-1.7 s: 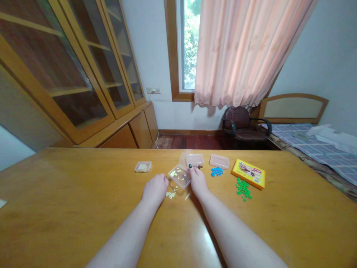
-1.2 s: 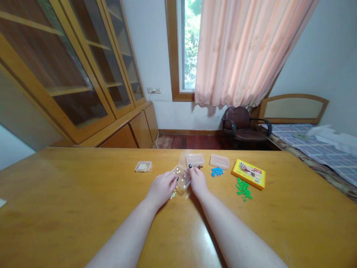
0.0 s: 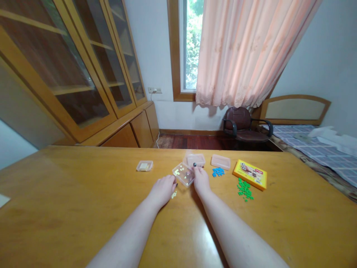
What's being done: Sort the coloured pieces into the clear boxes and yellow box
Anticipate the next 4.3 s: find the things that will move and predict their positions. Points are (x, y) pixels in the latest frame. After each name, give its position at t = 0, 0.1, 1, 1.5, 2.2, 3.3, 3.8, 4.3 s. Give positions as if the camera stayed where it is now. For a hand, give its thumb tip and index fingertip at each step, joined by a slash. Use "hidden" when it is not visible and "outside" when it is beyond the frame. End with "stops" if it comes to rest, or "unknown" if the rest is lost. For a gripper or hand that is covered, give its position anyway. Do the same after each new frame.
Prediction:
left hand: (176, 183)/(175, 185) (170, 177)/(170, 178) (177, 188)/(174, 188) (176, 186)/(171, 189) (175, 187)/(173, 191) (174, 184)/(173, 186) (172, 184)/(171, 186) (169, 178)/(167, 181)

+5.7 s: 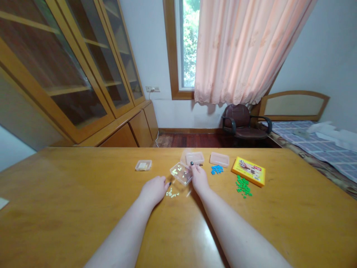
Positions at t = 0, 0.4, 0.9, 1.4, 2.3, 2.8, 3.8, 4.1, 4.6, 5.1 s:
small pale yellow pieces: (172, 194) (172, 194) (172, 194) (172, 193) (171, 192) (174, 176) (173, 194) (174, 189) (174, 182) (173, 177)
left hand: (168, 183)/(164, 186) (166, 184)/(165, 187) (168, 173)/(168, 170) (184, 197)/(178, 196) (171, 178)/(170, 183) (173, 176)/(173, 175) (177, 197)/(174, 195) (174, 194)/(174, 194) (174, 181)/(174, 183) (174, 177)/(174, 169)
right hand: (191, 164)/(188, 168) (191, 165)/(188, 169) (186, 168)/(183, 172) (193, 164)/(190, 168) (191, 164)/(188, 169) (189, 166)/(186, 171) (193, 164)/(189, 167) (192, 165)/(189, 167) (191, 164)/(188, 168) (186, 168)/(183, 174)

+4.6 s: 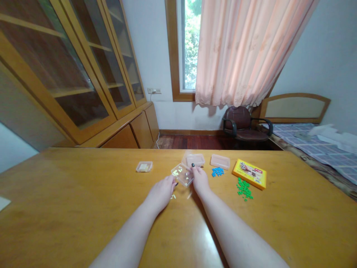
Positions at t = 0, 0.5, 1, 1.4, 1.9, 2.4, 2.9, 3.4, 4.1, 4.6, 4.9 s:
small pale yellow pieces: (175, 183) (174, 178) (173, 195) stops
left hand: (175, 183)/(175, 185) (175, 178)/(175, 171) (170, 183)/(165, 182) (174, 188)/(170, 186) (172, 184)/(170, 186) (173, 183)/(171, 186) (171, 181)/(170, 185) (167, 180)/(165, 184) (174, 232)/(166, 212) (172, 194)/(169, 198) (171, 193)/(170, 197)
right hand: (192, 166)/(189, 169) (187, 170)/(184, 175) (191, 166)/(187, 171) stops

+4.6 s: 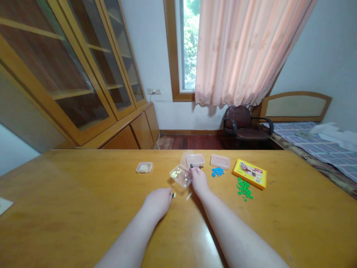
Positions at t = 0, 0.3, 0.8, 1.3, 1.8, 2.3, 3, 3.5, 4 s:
left hand: (172, 194)/(169, 198) (171, 193)/(170, 198) (165, 181)/(164, 185) (166, 187)/(159, 192) (168, 188)/(163, 192) (165, 188)/(165, 191) (173, 184)/(168, 188) (175, 189)/(172, 191) (175, 188)/(173, 190)

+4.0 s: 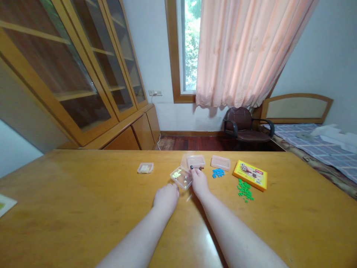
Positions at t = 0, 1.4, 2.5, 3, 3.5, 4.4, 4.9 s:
small pale yellow pieces: hidden (175, 177) (178, 174) stops
left hand: (176, 189)/(174, 191) (175, 184)/(174, 189) (164, 184)/(161, 186) (174, 193)/(169, 194) (169, 188)/(168, 191) (151, 179)/(147, 183) (169, 190)/(167, 196)

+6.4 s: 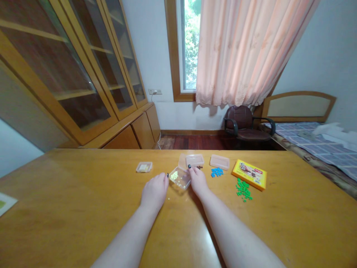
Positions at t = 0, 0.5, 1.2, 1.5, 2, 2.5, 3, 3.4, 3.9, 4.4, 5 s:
clear plastic box with hinged lid: (180, 178) (186, 171) (178, 182) (178, 178) (175, 177) (176, 177) (176, 175) (176, 175) (170, 178) (161, 170) (159, 166)
small pale yellow pieces: (174, 176) (180, 168) (174, 175) (171, 178) (166, 179) (167, 179) (169, 175) (168, 174) hidden hidden hidden
left hand: (166, 178)/(165, 183) (172, 194)/(165, 198) (170, 178)/(172, 178) (175, 183)/(167, 163) (175, 185)/(161, 160) (175, 186)/(156, 160) (170, 173)/(167, 164) (171, 176)/(168, 165) (167, 179)/(164, 169) (168, 177)/(163, 167) (170, 175)/(164, 164)
right hand: (189, 167)/(185, 172) (196, 164)/(191, 167) (184, 170)/(181, 175) (186, 167)/(185, 173) (189, 166)/(180, 166) (186, 169)/(179, 169) (179, 176)/(181, 167) (177, 180)/(180, 168) (181, 176)/(181, 170) (190, 171)/(197, 160) (187, 169)/(191, 160)

